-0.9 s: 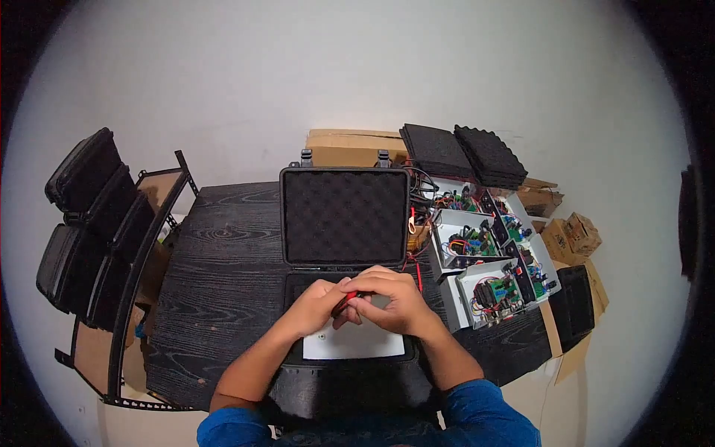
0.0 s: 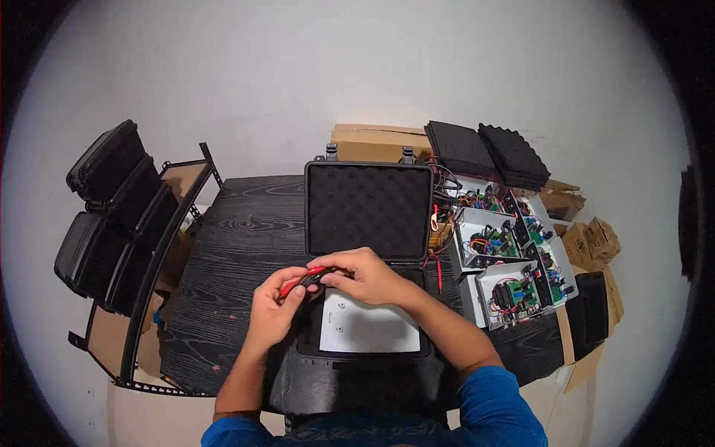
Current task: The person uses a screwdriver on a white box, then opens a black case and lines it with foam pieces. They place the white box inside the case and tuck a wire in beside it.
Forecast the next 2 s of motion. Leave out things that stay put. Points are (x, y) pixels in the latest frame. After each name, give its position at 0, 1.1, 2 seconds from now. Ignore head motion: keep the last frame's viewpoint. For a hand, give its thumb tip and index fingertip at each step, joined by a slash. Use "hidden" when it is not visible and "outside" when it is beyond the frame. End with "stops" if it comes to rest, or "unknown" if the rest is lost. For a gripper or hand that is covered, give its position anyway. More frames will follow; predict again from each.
red and black wire bundle: (307, 279) (308, 325) (303, 332)
left hand: (302, 287)/(307, 275) (312, 342)/(303, 315) (316, 346)/(306, 317)
right hand: (324, 280)/(311, 263) (313, 327)/(305, 315) (319, 326)/(311, 320)

